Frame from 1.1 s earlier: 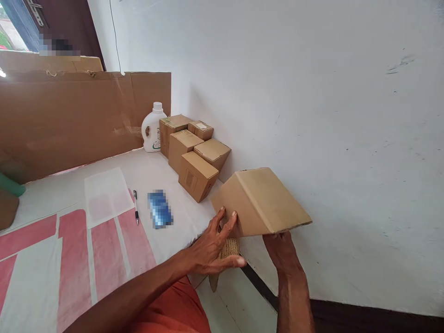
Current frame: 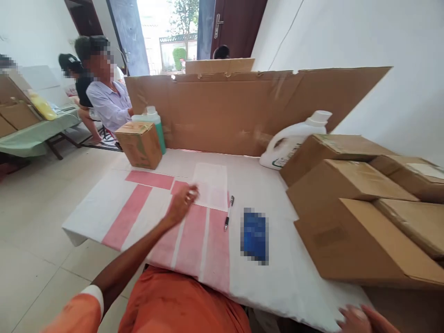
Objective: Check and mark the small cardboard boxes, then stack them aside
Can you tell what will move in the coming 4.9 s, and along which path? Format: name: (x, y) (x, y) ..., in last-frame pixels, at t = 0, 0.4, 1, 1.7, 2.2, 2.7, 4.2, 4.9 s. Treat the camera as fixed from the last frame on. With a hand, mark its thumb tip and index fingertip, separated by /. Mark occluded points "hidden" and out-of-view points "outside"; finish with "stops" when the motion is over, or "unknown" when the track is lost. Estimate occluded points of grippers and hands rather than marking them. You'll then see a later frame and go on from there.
cardboard box with green print: (140, 144) (140, 144) (147, 151) (165, 179) (180, 181) (185, 185) (183, 216) (181, 221)
left hand: (199, 189)/(199, 186) (123, 137)/(117, 142) (131, 162)/(137, 159) (143, 183)/(154, 185) (160, 194)/(163, 186) (167, 203)/(167, 181) (174, 198)/(173, 176) (164, 203)/(171, 187)

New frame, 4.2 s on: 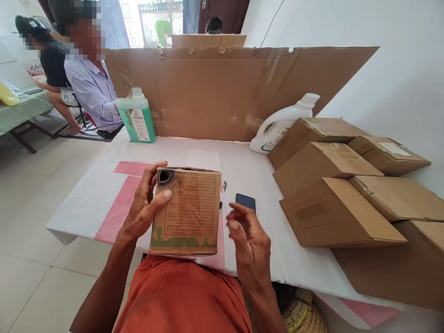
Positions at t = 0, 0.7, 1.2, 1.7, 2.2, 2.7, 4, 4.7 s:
cardboard box with green print: (186, 211) (182, 220) (183, 217) (195, 219) (193, 218) (190, 218) (188, 222) (194, 223)
black and clear pen: (223, 195) (223, 192) (224, 189) (264, 185) (243, 216) (230, 219) (217, 182) hidden
left hand: (171, 190)/(167, 166) (160, 196)/(165, 178) (154, 185)/(162, 174) (188, 196)/(179, 175) (187, 202)/(179, 175) (180, 207)/(176, 176) (181, 206)/(173, 177) (188, 208)/(180, 178)
right hand: (225, 217)/(222, 208) (189, 194)/(201, 177) (218, 198)/(224, 206) (266, 182)/(255, 190) (203, 202)/(199, 196) (189, 205)/(181, 205) (212, 199)/(212, 200) (233, 223)/(252, 222)

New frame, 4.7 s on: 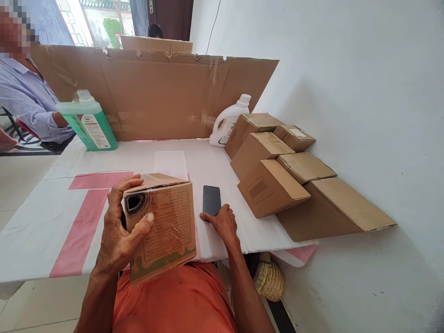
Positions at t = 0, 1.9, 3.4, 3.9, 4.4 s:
cardboard box with green print: (160, 225) (119, 232) (150, 223) (162, 211) (170, 202)
left hand: (151, 212)/(139, 184) (136, 215)/(131, 185) (124, 209)/(120, 181) unknown

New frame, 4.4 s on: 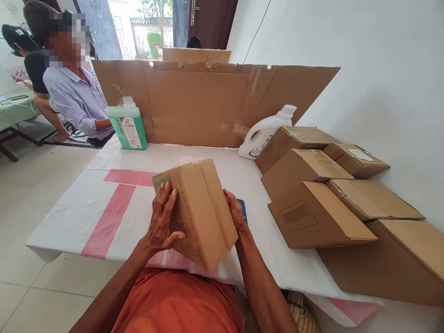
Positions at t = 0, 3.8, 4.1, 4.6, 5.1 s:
cardboard box with green print: (197, 211) (117, 140) stops
small flat cardboard box with barcode: (317, 216) (317, 216) (318, 215) (298, 209) (175, 204)
left hand: (185, 234)/(170, 189) (145, 149)/(117, 142) (265, 170)/(244, 153) (265, 198)/(260, 178) (154, 206)/(154, 195)
right hand: (225, 186)/(208, 196) (327, 244)/(344, 247) (302, 228)/(327, 236) (278, 239)/(288, 228) (184, 221)/(188, 205)

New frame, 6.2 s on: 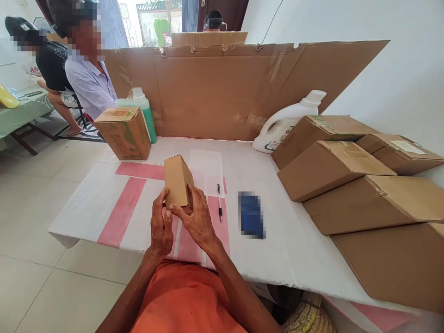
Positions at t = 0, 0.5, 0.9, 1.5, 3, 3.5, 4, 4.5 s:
small flat cardboard box with barcode: (178, 181) (189, 182) (189, 191) (182, 184) (192, 216) (195, 220) (192, 220) (188, 222)
left hand: (167, 210)/(164, 190) (168, 206)/(161, 190) (169, 193)/(177, 187) (180, 212)/(183, 217) (179, 197)/(172, 187) (184, 201)/(173, 183) (183, 198)/(176, 183) (177, 203)/(165, 192)
right hand: (171, 203)/(185, 183) (185, 197)/(200, 180) (212, 200)/(209, 191) (201, 193)/(199, 187) (200, 198)/(216, 185) (196, 200)/(218, 186) (193, 198)/(206, 186) (224, 187)/(219, 184)

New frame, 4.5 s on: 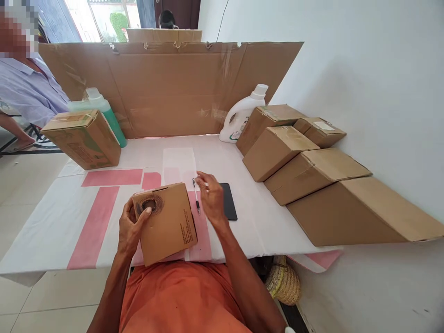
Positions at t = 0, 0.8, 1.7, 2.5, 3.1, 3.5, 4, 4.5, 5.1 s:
small flat cardboard box with barcode: (165, 223) (164, 222) (174, 201) (176, 187) (180, 182) (179, 182) (179, 183) (172, 189) (169, 188)
black and clear pen: (196, 195) (210, 164) (163, 170) (188, 165) (184, 174) (184, 176) (200, 170) (221, 159) (205, 177)
left hand: (151, 207)/(139, 197) (150, 216)/(139, 200) (159, 198)/(152, 185) (167, 182)/(157, 166) (173, 182)/(160, 161) (172, 183)/(160, 163) (172, 182)/(159, 163) (162, 186)/(154, 171) (156, 181)/(155, 172)
right hand: (195, 182)/(191, 180) (206, 168)/(201, 169) (190, 185)/(182, 171) (202, 164)/(197, 165) (181, 170)/(178, 171) (181, 174)/(180, 176) (194, 168)/(193, 170) (208, 157)/(205, 164) (187, 175)/(185, 178)

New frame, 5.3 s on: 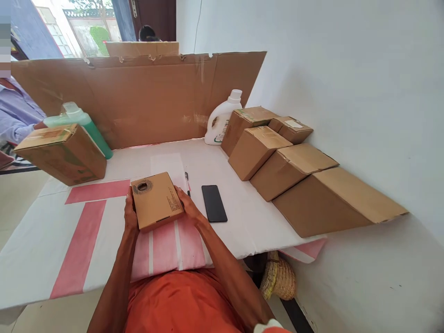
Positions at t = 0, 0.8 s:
small flat cardboard box with barcode: (157, 200) (163, 215)
left hand: (131, 190)/(139, 184) (148, 209)/(142, 198)
right hand: (177, 186)/(165, 189) (203, 211)/(213, 204)

